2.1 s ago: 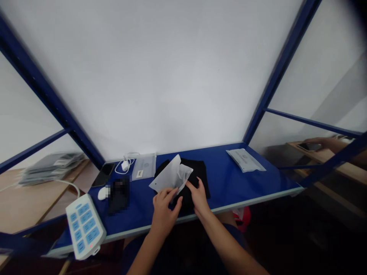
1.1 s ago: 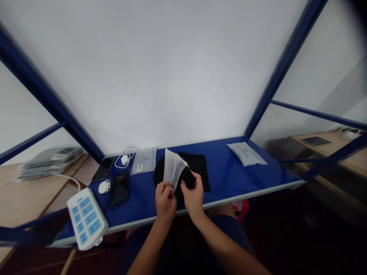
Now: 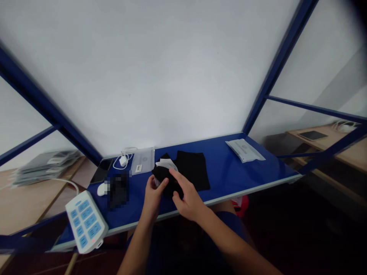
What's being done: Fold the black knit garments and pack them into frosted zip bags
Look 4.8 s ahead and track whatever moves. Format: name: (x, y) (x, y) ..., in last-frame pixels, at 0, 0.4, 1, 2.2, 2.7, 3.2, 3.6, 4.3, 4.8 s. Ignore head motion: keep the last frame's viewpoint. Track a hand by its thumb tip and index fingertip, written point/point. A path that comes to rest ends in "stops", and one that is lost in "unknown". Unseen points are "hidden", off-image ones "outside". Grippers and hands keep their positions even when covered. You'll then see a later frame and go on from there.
frosted zip bag: (166, 165) (168, 172) (169, 171) (180, 180) (181, 178) (184, 177) (182, 175) (178, 177) (173, 176)
black knit garment: (167, 180) (162, 186) (161, 185) (179, 175) (180, 175) (184, 174) (182, 168) hidden hidden
left hand: (166, 179)/(161, 173) (157, 180)/(161, 174) (166, 188)/(160, 178) (169, 175)/(165, 165) (163, 176)/(166, 174) (174, 171)/(177, 168) (170, 176)/(172, 167) (165, 173)/(167, 172) (157, 174)/(158, 174)
right hand: (176, 193)/(169, 172) (186, 190)/(182, 185) (182, 191)/(178, 190) (194, 177)/(196, 182) (198, 173)/(201, 178) (198, 168)/(200, 172) (199, 164)/(201, 168) (165, 170)/(165, 172) (193, 162)/(192, 164)

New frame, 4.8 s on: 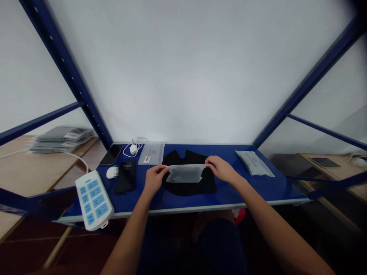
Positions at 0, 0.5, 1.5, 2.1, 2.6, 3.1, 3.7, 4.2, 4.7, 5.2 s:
frosted zip bag: (186, 173) (211, 163) (238, 153) (241, 156) stops
black knit garment: (188, 172) (188, 172) (188, 172) (196, 178) (197, 176) (200, 181) (196, 185) (192, 183) (201, 179) (204, 179)
left hand: (170, 168)/(170, 169) (179, 176)/(179, 168) (183, 193)/(187, 186) (166, 162)/(168, 160) (178, 154)/(178, 154) (181, 191)/(183, 186) (176, 179)/(170, 172) (171, 178)/(164, 170) (190, 181)/(193, 173) (203, 190)/(205, 187)
right hand: (207, 164)/(205, 166) (228, 161)/(225, 161) (237, 154)/(245, 149) (210, 164)/(208, 157) (212, 159)/(211, 157) (224, 183)/(221, 182) (196, 176)/(195, 170) (174, 168)/(169, 167) (202, 161)/(196, 162) (219, 174)/(208, 173)

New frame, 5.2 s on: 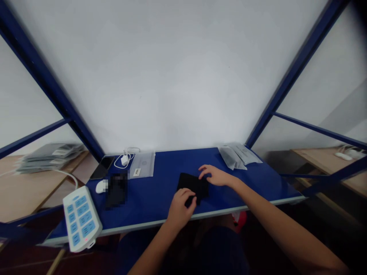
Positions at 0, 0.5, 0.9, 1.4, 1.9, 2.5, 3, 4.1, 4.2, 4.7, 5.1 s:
frosted zip bag: (142, 165) (142, 165) (142, 165) (142, 165) (142, 165) (142, 165) (142, 165) (164, 176) (166, 178) (165, 180) (161, 179)
black knit garment: (192, 186) (185, 191) (184, 193) (189, 198) (188, 197) (183, 187) (180, 181) (186, 203) stops
left hand: (192, 197)/(195, 194) (173, 190)/(174, 185) (175, 197)/(183, 186) (182, 209)/(188, 199) (179, 208)/(185, 203) (183, 181)/(179, 176) (180, 175)/(177, 168) (169, 182)/(168, 186) (170, 183)/(169, 187) (167, 188)/(168, 189) (153, 176)/(155, 174)
right hand: (209, 179)/(199, 179) (184, 179)/(178, 178) (192, 184)/(186, 183) (198, 202)/(193, 198) (203, 203)/(194, 197) (195, 180)/(186, 180) (185, 170)/(188, 160) (178, 197)/(172, 179) (178, 197)/(172, 180) (178, 196)/(171, 186) (179, 196)/(172, 187)

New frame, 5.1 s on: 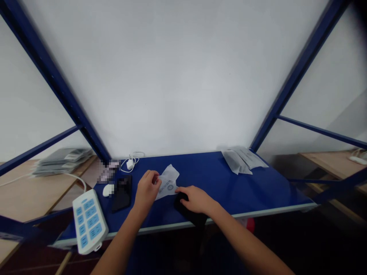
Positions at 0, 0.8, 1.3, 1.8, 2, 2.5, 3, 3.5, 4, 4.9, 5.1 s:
frosted zip bag: (166, 183) (167, 188) (163, 192) (168, 187) (168, 190) (180, 186) (177, 199) (176, 207) (185, 205) (189, 200) (192, 198)
black knit garment: (191, 209) (188, 206) (189, 207) (183, 208) (182, 209) (181, 186) (177, 201) (174, 200) hidden hidden hidden
left hand: (158, 180)/(160, 178) (173, 191)/(176, 186) (178, 195)/(180, 190) (179, 200)/(182, 198) (177, 199)/(178, 197) (187, 201)/(188, 200) (172, 190)/(172, 189) (177, 188)/(177, 187) (196, 195)/(199, 194) (177, 191)/(178, 190) (169, 188)/(171, 186)
right hand: (183, 200)/(176, 191) (184, 191)/(185, 187) (179, 197)/(182, 190) (181, 192)/(184, 191) (182, 205)/(181, 194) (187, 190)/(190, 190) (193, 191)/(189, 180) (190, 190)/(188, 190) (201, 193)/(199, 188) (206, 190)/(203, 187) (210, 183)/(207, 184)

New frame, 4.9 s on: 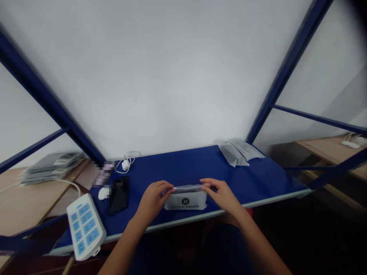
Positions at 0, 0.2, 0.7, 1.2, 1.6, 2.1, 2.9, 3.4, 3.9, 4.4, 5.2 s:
frosted zip bag: (186, 199) (189, 195) (213, 157) (214, 158) (214, 159) (181, 184) (176, 199) (178, 207) (177, 204) (174, 208) (167, 204)
black knit garment: hidden hidden hidden hidden hidden hidden (173, 196) (175, 200) (177, 204) (174, 204) (174, 200)
left hand: (173, 190)/(174, 188) (165, 188)/(167, 185) (169, 198)/(167, 186) (171, 192)/(165, 179) (171, 191)/(164, 179) (172, 197)/(171, 188) (166, 192)/(169, 190) (181, 196)/(185, 197) (163, 197)/(166, 200) (168, 201)/(170, 201) (161, 187)/(163, 189)
right hand: (203, 186)/(200, 183) (207, 179)/(204, 180) (212, 172)/(211, 165) (185, 191)/(182, 180) (207, 170)/(209, 162) (184, 198)/(177, 192) (190, 192)/(186, 191) (187, 196)/(184, 193) (194, 191)/(193, 190) (189, 196)/(184, 194) (193, 204)/(190, 207)

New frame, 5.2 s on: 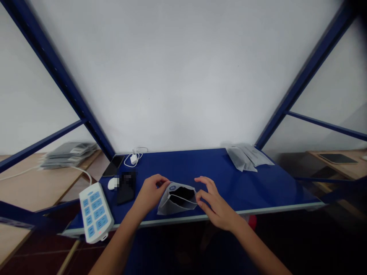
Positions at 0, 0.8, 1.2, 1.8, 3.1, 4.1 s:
frosted zip bag: (177, 199) (173, 193) (175, 188) (180, 184) (160, 166) (155, 165)
black knit garment: (182, 196) (178, 192) (179, 190) (181, 184) (205, 176) (189, 183)
left hand: (170, 182)/(171, 185) (170, 208)/(168, 182) (170, 195)/(172, 185) (171, 191)/(172, 186) (150, 179)/(158, 175) (181, 172)/(179, 168)
right hand: (201, 202)/(198, 205) (181, 188)/(177, 187) (183, 192)/(177, 180) (186, 191)/(179, 179) (211, 185)/(207, 179) (198, 183)/(197, 173)

